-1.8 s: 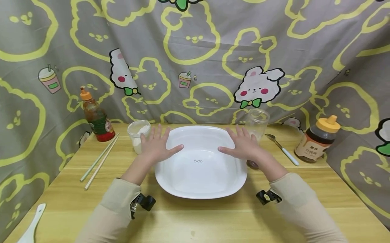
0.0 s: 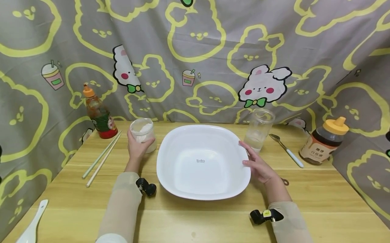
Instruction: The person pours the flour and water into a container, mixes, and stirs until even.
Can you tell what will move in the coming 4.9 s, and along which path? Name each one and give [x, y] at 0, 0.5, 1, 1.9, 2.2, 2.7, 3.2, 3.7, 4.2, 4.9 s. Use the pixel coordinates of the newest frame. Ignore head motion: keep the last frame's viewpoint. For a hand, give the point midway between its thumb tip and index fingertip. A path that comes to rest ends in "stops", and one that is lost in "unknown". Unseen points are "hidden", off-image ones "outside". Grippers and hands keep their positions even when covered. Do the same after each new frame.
clear plastic tub of flour: [143, 134] [144, 134] [148, 123] [163, 118] [169, 120] [175, 124] [182, 126] [182, 128] [185, 129] [186, 129]
left hand: [141, 133] [142, 134] [146, 124] [159, 119] [164, 120] [170, 124] [177, 127] [179, 128] [183, 129] [185, 129]

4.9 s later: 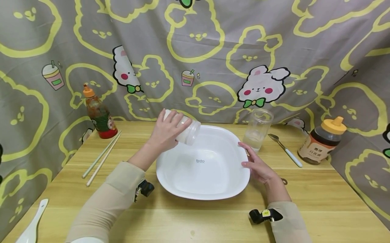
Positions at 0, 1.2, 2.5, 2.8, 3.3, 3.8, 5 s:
clear plastic tub of flour: [185, 129] [186, 130] [188, 132] [190, 134] [192, 133] [192, 135] [191, 138]
left hand: [184, 129] [188, 128] [191, 131] [192, 133] [192, 133] [193, 135] [193, 138]

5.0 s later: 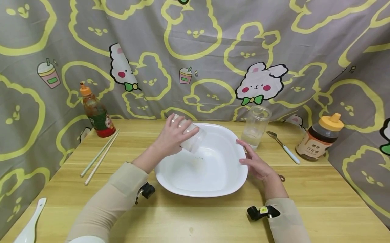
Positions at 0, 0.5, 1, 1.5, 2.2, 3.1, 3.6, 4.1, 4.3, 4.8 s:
clear plastic tub of flour: [189, 136] [190, 136] [190, 136] [190, 137] [189, 138] [187, 133] [162, 116] [146, 123] [146, 127] [146, 132]
left hand: [191, 136] [190, 135] [191, 137] [190, 138] [188, 137] [184, 133] [161, 116] [146, 120] [144, 126] [144, 131]

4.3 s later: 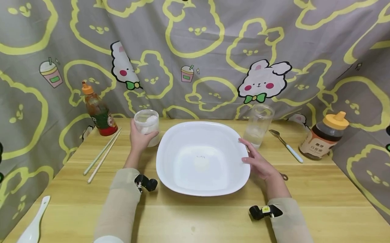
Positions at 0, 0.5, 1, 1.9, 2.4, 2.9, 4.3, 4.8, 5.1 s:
left hand: [146, 125] [146, 130] [145, 129] [165, 147] [162, 150] stops
right hand: [242, 149] [241, 150] [241, 150] [241, 150] [241, 149] [241, 149] [262, 127] stops

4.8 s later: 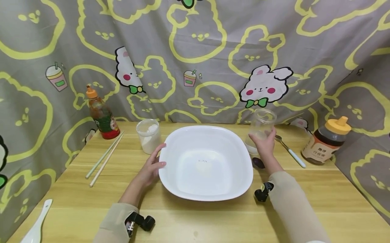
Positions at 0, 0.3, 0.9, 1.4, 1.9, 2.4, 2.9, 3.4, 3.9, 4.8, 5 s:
tall clear water jar: [261, 130] [260, 130] [261, 130] [264, 128] [259, 129] [252, 133] [245, 136] [240, 139] [238, 140] stops
right hand: [263, 129] [263, 128] [263, 129] [266, 126] [262, 130] [257, 136] [253, 139] [249, 141] [246, 141] stops

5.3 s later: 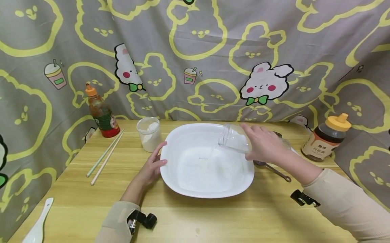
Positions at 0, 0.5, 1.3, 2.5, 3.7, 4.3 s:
tall clear water jar: [238, 140] [237, 140] [236, 140] [236, 140] [262, 126] [265, 127]
right hand: [244, 140] [244, 141] [242, 141] [242, 141] [262, 122] [268, 121]

